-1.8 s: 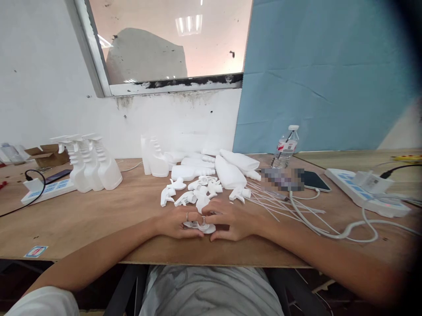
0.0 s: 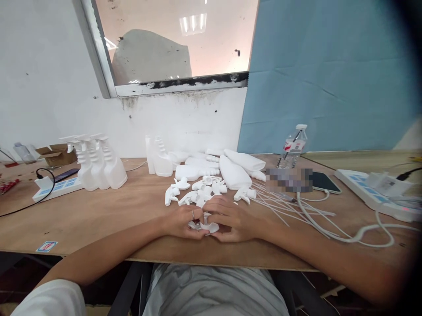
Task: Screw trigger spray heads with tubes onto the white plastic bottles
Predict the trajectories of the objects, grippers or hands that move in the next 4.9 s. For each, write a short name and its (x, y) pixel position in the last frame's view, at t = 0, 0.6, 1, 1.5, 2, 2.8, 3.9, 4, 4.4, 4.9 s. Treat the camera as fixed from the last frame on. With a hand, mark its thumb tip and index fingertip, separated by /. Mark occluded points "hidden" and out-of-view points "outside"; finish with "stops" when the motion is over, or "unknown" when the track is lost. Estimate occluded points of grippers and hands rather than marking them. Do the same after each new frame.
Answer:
thin white dip tube: hidden hidden hidden (269, 173) (281, 171) (236, 171) (221, 179) (226, 174) (227, 176) (211, 194)
left hand: (207, 233)/(200, 225) (207, 237)/(201, 228) (208, 235)/(201, 227) (208, 238)/(206, 222) (208, 237)/(217, 219) (208, 236)/(214, 224) (209, 237)/(213, 221) (209, 237)/(213, 221) (209, 237)/(213, 222) (208, 230)/(211, 216)
right hand: (214, 230)/(206, 223) (224, 211)/(214, 203) (256, 197)/(260, 198) (247, 178)/(242, 176) (254, 156)/(252, 155) (220, 201)/(219, 206) (207, 211)/(214, 215) (207, 212)/(213, 217) (206, 214)/(212, 220) (215, 207)/(210, 205)

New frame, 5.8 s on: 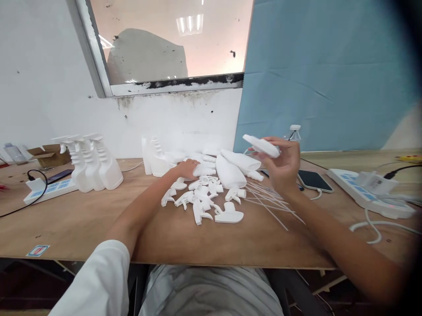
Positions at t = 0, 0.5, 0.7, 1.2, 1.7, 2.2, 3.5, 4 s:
white trigger spray head: (262, 147) (260, 143) (259, 141) (256, 137) (211, 131) (189, 157) (193, 153) (192, 157)
white plastic bottle: (198, 170) (199, 160) (198, 161) (204, 162) (192, 194) (189, 209) (191, 215) (191, 217)
left hand: (197, 179)/(200, 164) (190, 169)/(194, 152) (189, 169)/(194, 153) (197, 174)/(210, 154) (188, 192)/(198, 181) (177, 153)/(195, 141) (193, 146)/(201, 144) (195, 154)/(200, 152)

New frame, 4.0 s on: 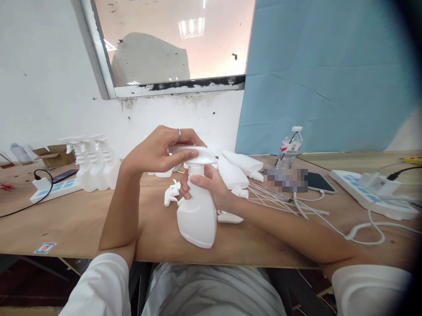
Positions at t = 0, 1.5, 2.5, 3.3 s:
left hand: (201, 154)/(205, 152) (201, 158)/(201, 155) (199, 157)/(201, 154) (189, 215)/(187, 197)
right hand: (193, 178)/(189, 173) (195, 172)/(188, 169) (202, 170)/(187, 175) (193, 171)/(192, 188)

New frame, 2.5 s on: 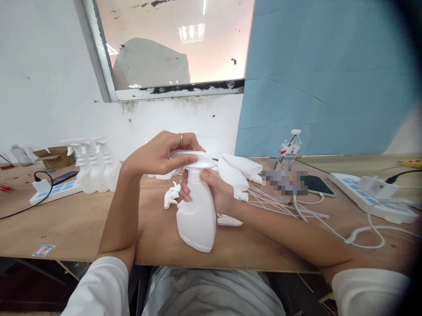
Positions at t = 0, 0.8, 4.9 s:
white trigger spray head: (196, 162) (193, 161) (110, 142)
white plastic bottle: (196, 219) (199, 218) (123, 171)
left hand: (198, 159)/(200, 156) (189, 216)/(187, 199) unknown
right hand: (201, 172)/(186, 177) (193, 173)/(191, 190) unknown

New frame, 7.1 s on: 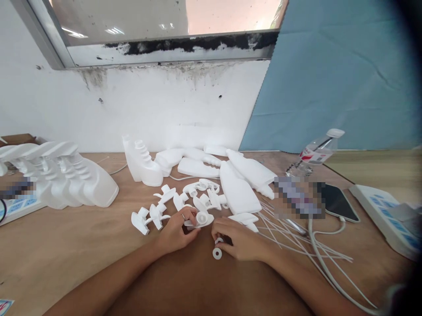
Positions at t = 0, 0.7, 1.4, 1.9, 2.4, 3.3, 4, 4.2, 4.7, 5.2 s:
white trigger spray head: (202, 219) (205, 229) (205, 230) (206, 229) (207, 230) (203, 222) (203, 220) (205, 220) (204, 220) (204, 225)
small white ring washer: (218, 240) (207, 225) hidden hidden hidden hidden hidden hidden hidden hidden
thin white dip tube: (279, 247) (279, 247) (279, 247) (279, 247) (279, 247) (279, 247) (274, 242) (283, 263) (270, 229) (241, 215)
left hand: (197, 228)/(194, 226) (199, 237)/(200, 235) (203, 239)/(210, 225) (203, 237)/(210, 227) (204, 239)/(211, 228) (200, 233)/(202, 227) (197, 234)/(200, 227) (198, 234)/(201, 220) (201, 234)/(205, 217) (201, 235)/(207, 218)
right hand: (218, 242)/(218, 242) (217, 229)/(211, 230) (211, 235)/(205, 228) (210, 235)/(205, 226) (211, 236)/(205, 227) (229, 220)/(219, 213) (282, 250)/(283, 261) (286, 266)/(291, 278) (248, 224)/(250, 225) (212, 223)/(208, 223)

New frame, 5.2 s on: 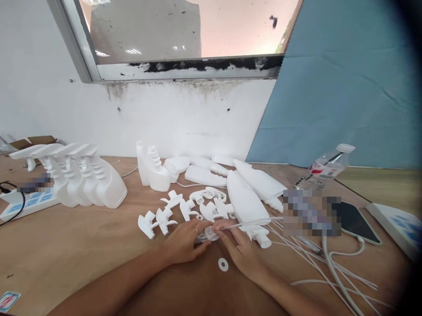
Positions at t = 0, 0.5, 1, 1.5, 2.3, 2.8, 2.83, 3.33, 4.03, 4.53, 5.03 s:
white trigger spray head: (209, 235) (210, 233) (210, 233) (208, 235) (280, 141) (355, 133) (361, 134) (304, 147) (235, 188) (237, 190) (230, 195)
thin white dip tube: (251, 223) (248, 224) (243, 213) (217, 237) (244, 186) (274, 129) (276, 129) (239, 153) hidden hidden hidden
white plastic bottle: (158, 173) (158, 173) (158, 173) (158, 173) (159, 170) (158, 169) (159, 168) (174, 169) (210, 222) (214, 227) (210, 229)
left hand: (208, 243)/(214, 225) (209, 241)/(213, 225) (210, 243)/(215, 225) (210, 242)/(213, 227) (164, 147)/(154, 138) (161, 160)/(154, 145) (162, 159)/(156, 144) (184, 170)/(189, 151) (227, 222)/(213, 198) (223, 187)/(221, 180) (218, 188)/(216, 188)
right hand: (221, 230)/(216, 230) (221, 228)/(214, 229) (215, 227)/(212, 232) (212, 227)/(212, 235) (275, 149)/(280, 143) (337, 136)/(373, 121) (340, 135)/(377, 121) (290, 151)/(309, 136) (232, 192)/(223, 179) (230, 195)/(219, 185) (222, 221)/(207, 198)

